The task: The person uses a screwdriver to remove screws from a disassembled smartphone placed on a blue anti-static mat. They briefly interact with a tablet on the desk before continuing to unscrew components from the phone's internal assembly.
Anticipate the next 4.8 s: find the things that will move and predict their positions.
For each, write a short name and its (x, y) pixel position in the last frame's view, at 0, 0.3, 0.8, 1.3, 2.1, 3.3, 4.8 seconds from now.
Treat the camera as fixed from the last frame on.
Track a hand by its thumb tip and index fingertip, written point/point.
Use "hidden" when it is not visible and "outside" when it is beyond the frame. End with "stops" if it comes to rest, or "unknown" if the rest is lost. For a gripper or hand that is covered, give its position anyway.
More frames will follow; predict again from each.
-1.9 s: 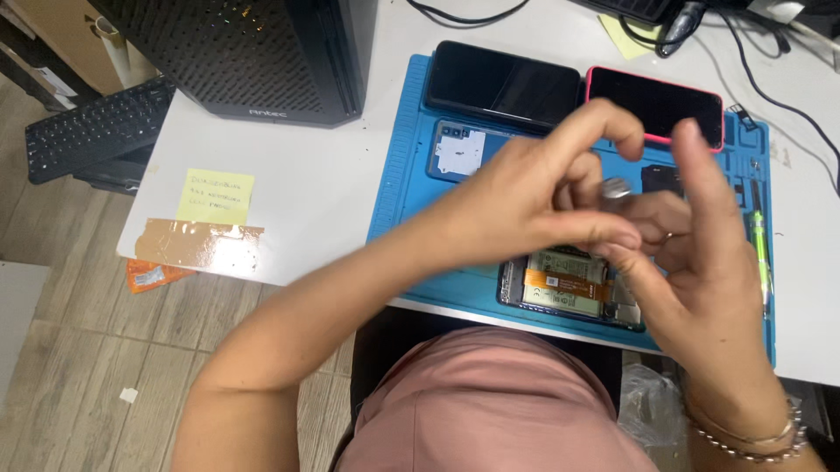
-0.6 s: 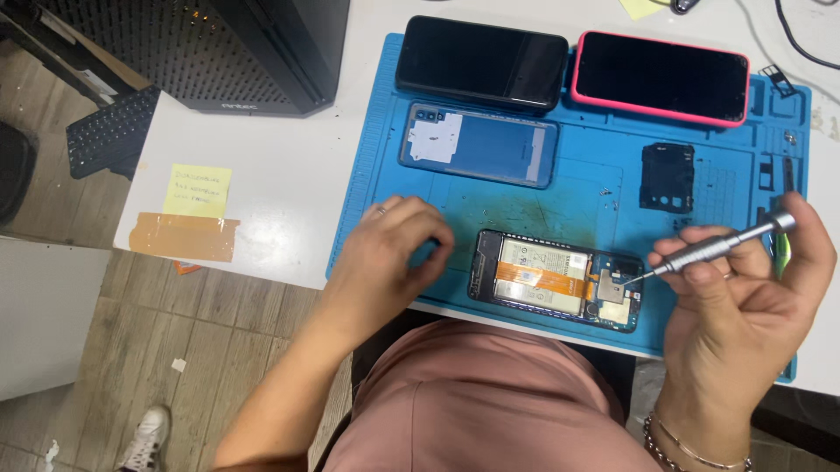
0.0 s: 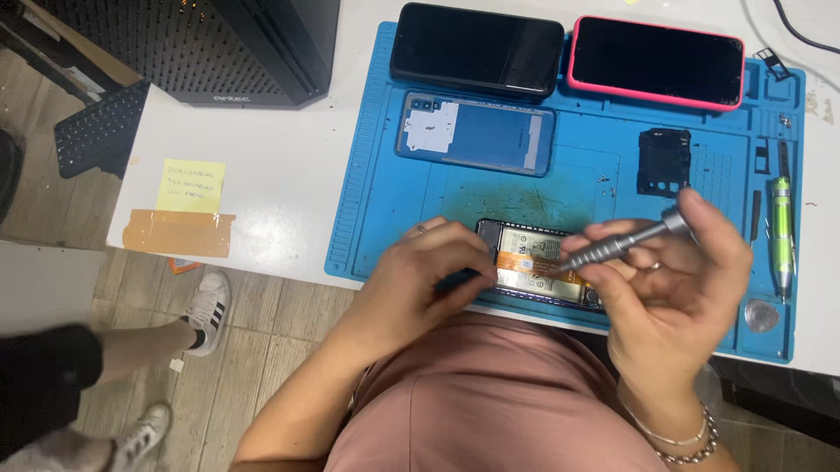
silver precision screwdriver: (619, 243) (620, 239) (624, 242) (618, 241) (553, 253) (498, 261) (500, 272)
left hand: (491, 276)/(491, 279) (491, 283)/(491, 286) (489, 286)/(495, 276) (481, 288)/(495, 279) (479, 289)/(478, 284) (470, 252)/(483, 240) (465, 250)/(479, 246)
right hand: (586, 263)/(682, 199) (596, 251)/(696, 201) (598, 255)/(704, 209) (594, 254)/(695, 207) (531, 275)/(603, 214) (487, 283)/(522, 228) (488, 286)/(515, 245)

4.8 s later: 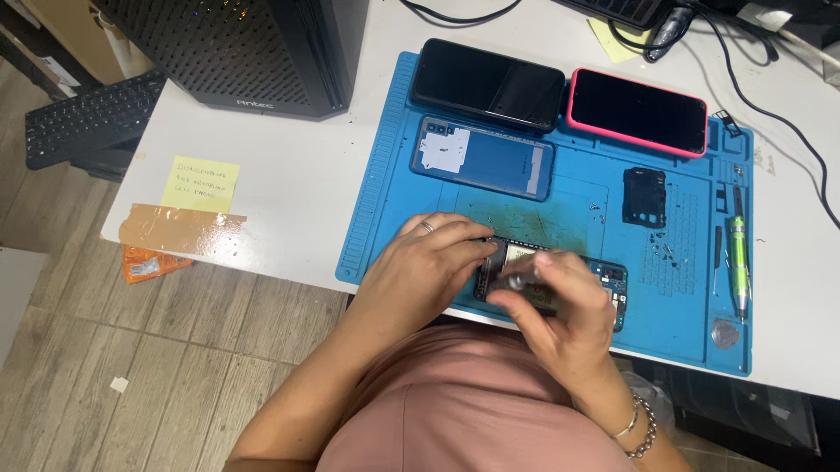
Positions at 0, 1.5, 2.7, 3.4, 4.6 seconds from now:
silver precision screwdriver: (517, 281) (518, 278) (533, 269) (527, 273) (518, 279)
right hand: (502, 294)/(536, 255) (502, 289)/(557, 243) (505, 291)/(561, 233) (502, 293)/(555, 234) (519, 298)/(537, 258)

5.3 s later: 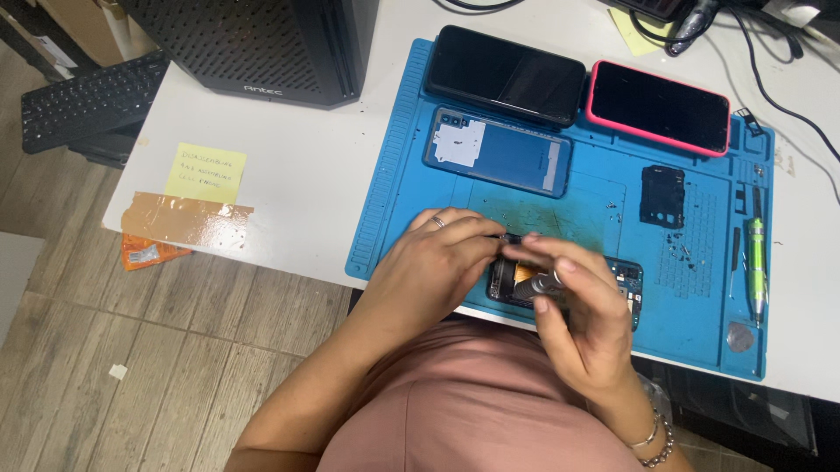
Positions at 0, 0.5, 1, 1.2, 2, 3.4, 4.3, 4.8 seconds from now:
silver precision screwdriver: (541, 283) (542, 290) (543, 290) (552, 277) (542, 296) (684, 279) stops
left hand: (491, 258)/(505, 247) (489, 259)/(505, 249) (492, 260)/(505, 248) (493, 256)/(502, 254) (494, 260)/(506, 247) (463, 224)/(467, 214) (485, 251)/(487, 248) (507, 254)/(507, 253)
right hand: (539, 302)/(560, 264) (545, 306)/(562, 279) (532, 307)/(568, 278) (528, 303)/(594, 260) (526, 311)/(571, 281) (645, 276)/(757, 261) (641, 281)/(753, 261) (639, 283)/(753, 264)

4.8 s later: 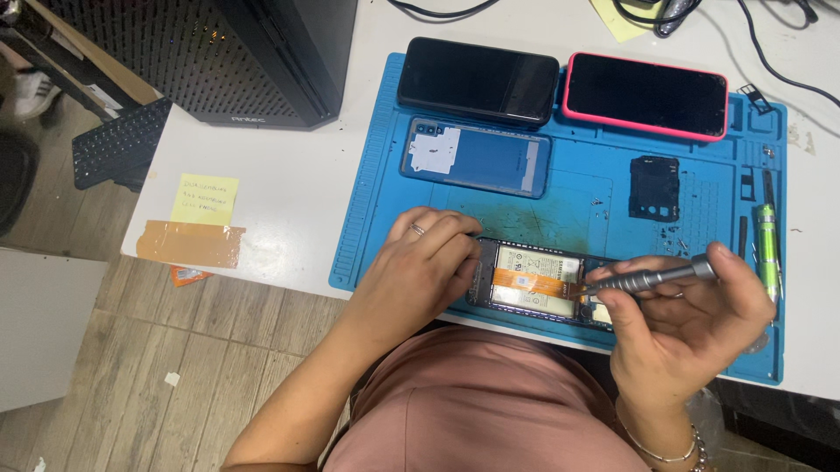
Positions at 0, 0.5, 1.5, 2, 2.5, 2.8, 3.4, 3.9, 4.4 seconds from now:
silver precision screwdriver: (644, 279) (643, 280) (586, 248) (500, 215) (500, 217) (483, 229) (494, 225) (495, 232) (493, 237)
left hand: (474, 259)/(472, 258) (473, 258)/(471, 258) (453, 265)/(475, 261) (460, 257)/(462, 257) (459, 258)/(458, 258) (460, 259)/(460, 259) (458, 255)/(457, 246) (441, 243)/(449, 238) (442, 244)/(450, 239)
right hand: (605, 283)/(717, 259) (606, 284)/(716, 258) (561, 260)/(647, 208) (479, 237)/(520, 172) (480, 238)/(523, 175) (489, 250)/(491, 195) (469, 254)/(506, 199) (494, 250)/(508, 202) (475, 261)/(505, 213)

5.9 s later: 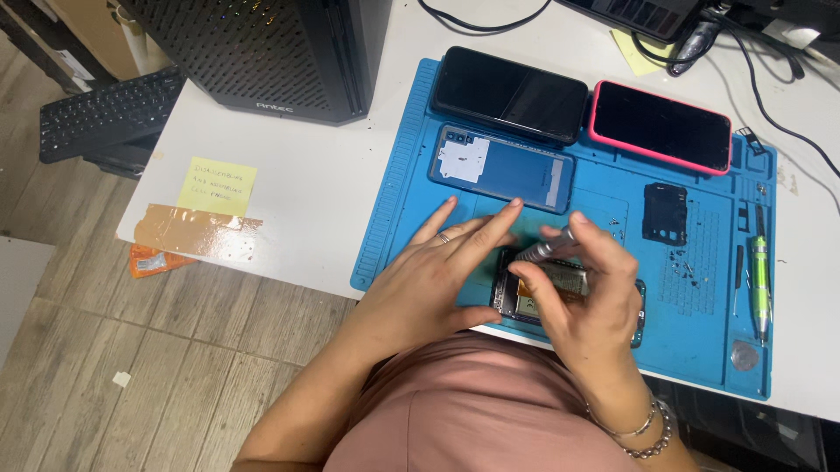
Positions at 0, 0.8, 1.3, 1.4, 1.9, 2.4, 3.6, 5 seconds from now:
silver precision screwdriver: (543, 249) (649, 276) (696, 298) (698, 297) (698, 297) (691, 295) stops
left hand: (497, 330)/(519, 207) (478, 258)/(479, 253) (500, 245)/(491, 257) (514, 254)/(509, 257) (534, 271)/(533, 273) (521, 247)/(519, 246) (538, 248)/(533, 246) (527, 250)/(535, 251)
right hand: (515, 272)/(574, 225) (609, 280)/(718, 259) (663, 298)/(782, 287) (669, 301)/(781, 282) (661, 303)/(775, 280) (656, 300)/(767, 276) stops

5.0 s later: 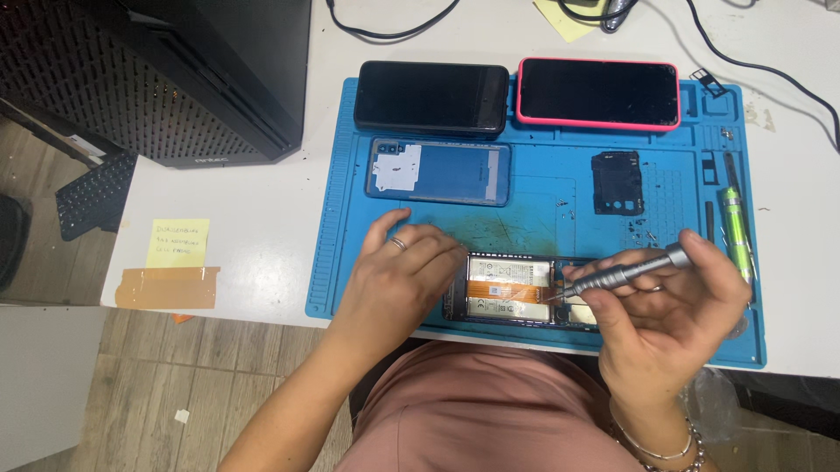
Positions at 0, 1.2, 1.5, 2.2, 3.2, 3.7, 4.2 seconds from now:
silver precision screwdriver: (617, 275) (616, 275) (614, 275) (616, 275) (488, 212) stops
left hand: (454, 255)/(461, 255) (450, 260)/(466, 256) (450, 261)/(465, 255) (459, 263)/(463, 259) (457, 336)/(442, 219) stops
right hand: (587, 286)/(687, 243) (587, 286)/(685, 243) (586, 285)/(685, 241) (587, 285)/(687, 241) (470, 239)/(511, 170) (472, 234)/(514, 169) (471, 239)/(510, 176)

